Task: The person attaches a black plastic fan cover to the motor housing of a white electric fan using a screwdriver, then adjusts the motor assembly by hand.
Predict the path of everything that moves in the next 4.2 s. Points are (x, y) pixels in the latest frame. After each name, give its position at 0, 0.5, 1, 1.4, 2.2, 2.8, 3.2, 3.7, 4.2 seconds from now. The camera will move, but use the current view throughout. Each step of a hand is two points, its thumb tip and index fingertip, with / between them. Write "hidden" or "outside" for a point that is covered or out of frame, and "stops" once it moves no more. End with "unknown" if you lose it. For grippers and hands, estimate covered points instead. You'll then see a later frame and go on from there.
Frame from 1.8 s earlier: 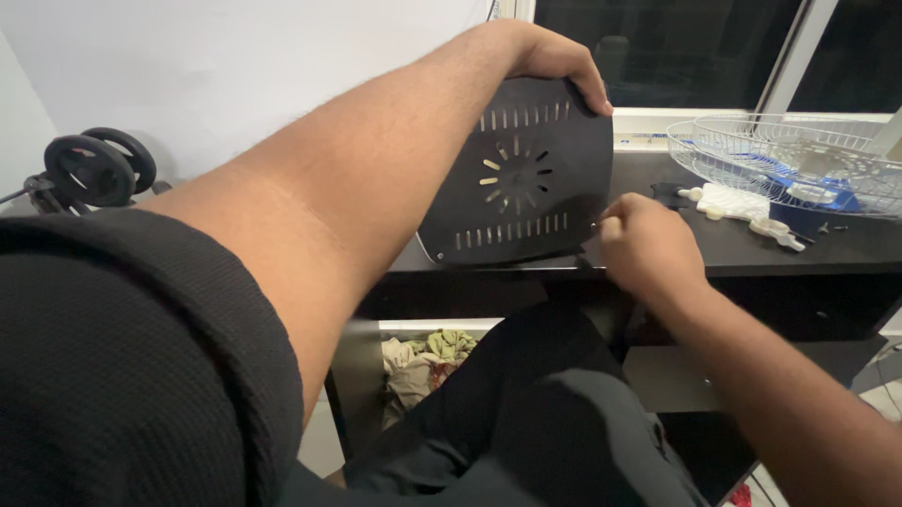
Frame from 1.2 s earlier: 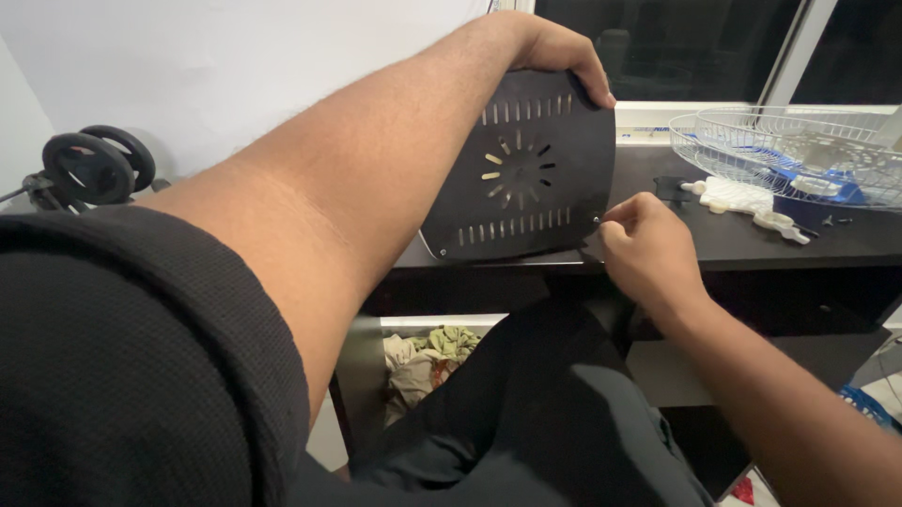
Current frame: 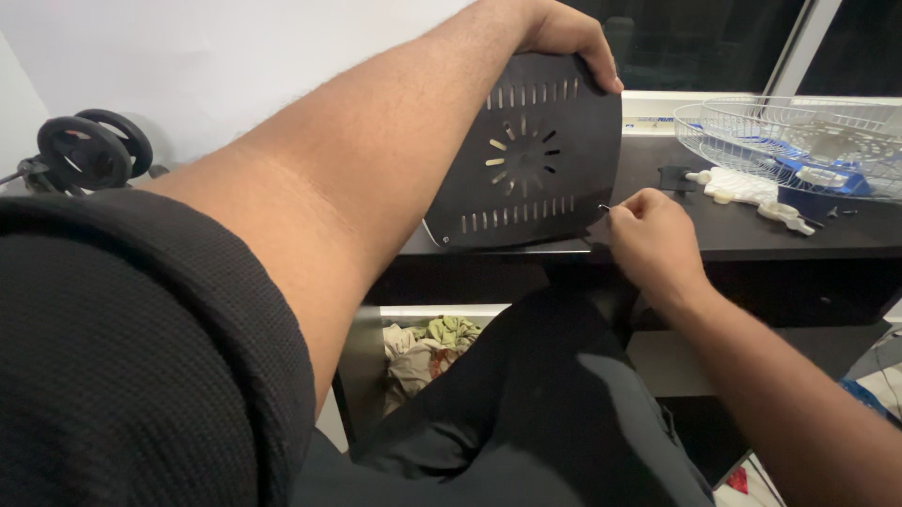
left hand: (612, 90)/(612, 93) (611, 90)/(596, 94) (608, 86)/(588, 90) (608, 89)/(602, 89) (614, 87)/(611, 94) (613, 91)/(610, 82) (613, 89)/(610, 89) (612, 86)/(600, 86) (611, 94)/(608, 102)
right hand: (622, 211)/(621, 220) (624, 212)/(629, 213) (624, 213)/(626, 211) (626, 212)/(617, 217) (621, 209)/(623, 208) (620, 213)/(624, 209) (620, 215)/(623, 212) (622, 214)/(636, 209) (618, 214)/(620, 214)

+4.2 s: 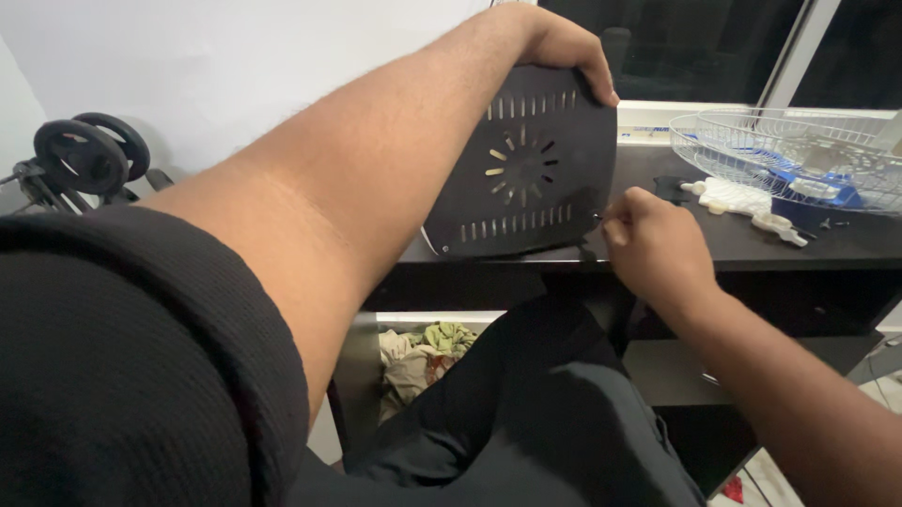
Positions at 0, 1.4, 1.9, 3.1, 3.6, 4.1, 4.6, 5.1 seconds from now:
left hand: (609, 102)/(605, 110) (602, 97)/(577, 102) (604, 95)/(577, 97) (603, 101)/(578, 106) (599, 91)/(575, 89) stops

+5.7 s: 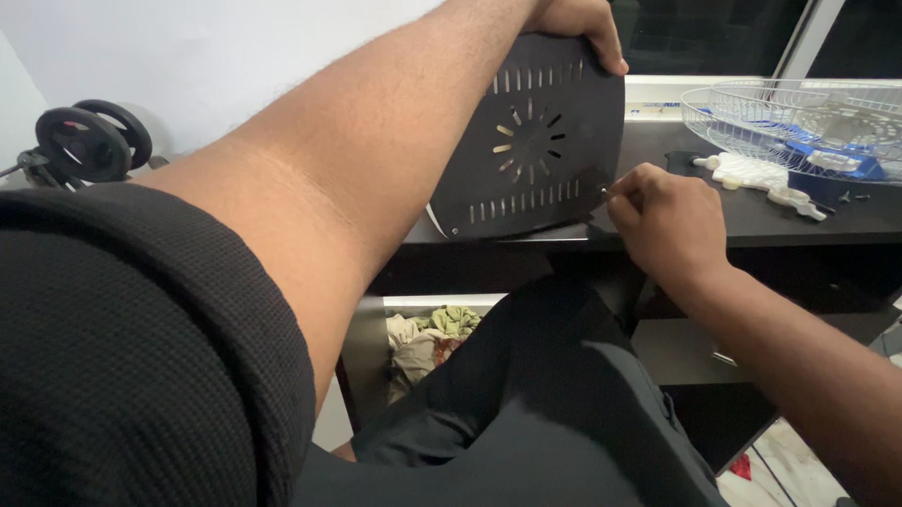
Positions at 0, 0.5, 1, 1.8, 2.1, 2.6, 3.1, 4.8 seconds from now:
small thin blue screwdriver: (610, 192) (606, 191) (621, 205) (662, 173) (668, 179) (682, 203) stops
left hand: (605, 69)/(573, 67) (603, 70)/(570, 70) (613, 83)/(592, 101) (607, 62)/(579, 67) (605, 65)/(575, 67) stops
right hand: (617, 198)/(618, 197) (614, 192)/(610, 204) (617, 195)/(608, 202) (672, 176)/(661, 180) (672, 188)/(673, 187) (827, 200)/(824, 207) (853, 222)/(845, 242) (846, 208)/(841, 225)

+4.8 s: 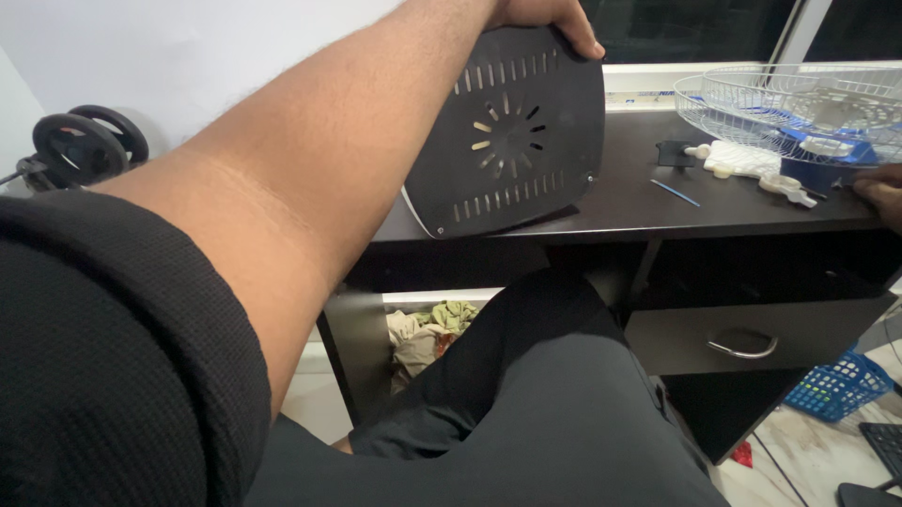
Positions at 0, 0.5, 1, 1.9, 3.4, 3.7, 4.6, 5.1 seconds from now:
right hand: (850, 190)/(845, 207) (853, 189)/(847, 208) (855, 225)/(845, 242) (634, 145)/(632, 141) (591, 146)/(593, 165) (614, 126)/(608, 140) (621, 134)/(604, 118) (624, 132)/(612, 116)

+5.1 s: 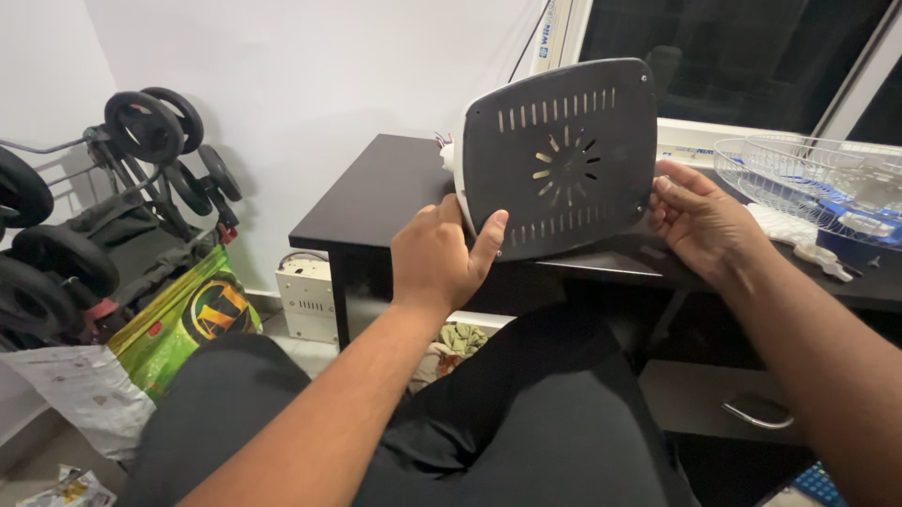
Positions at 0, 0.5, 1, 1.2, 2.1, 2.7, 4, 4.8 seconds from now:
white electric fan with black vented base: (558, 162) (529, 158) (486, 151) (460, 146) (428, 137) (436, 138) (482, 143) (498, 135)
left hand: (503, 214)/(472, 224) (452, 191)/(415, 151) (402, 180)/(380, 154) (372, 172)/(343, 157) (533, 87)/(480, 37) (545, 141)/(521, 62) (451, 106)/(442, 87) (438, 109)/(425, 58)
right hand: (665, 184)/(654, 168) (639, 198)/(627, 190) (644, 196)/(635, 190) (640, 194)/(639, 194) (653, 184)/(645, 190) (661, 189)/(643, 189) (665, 192)/(642, 191) (682, 196)/(662, 196)

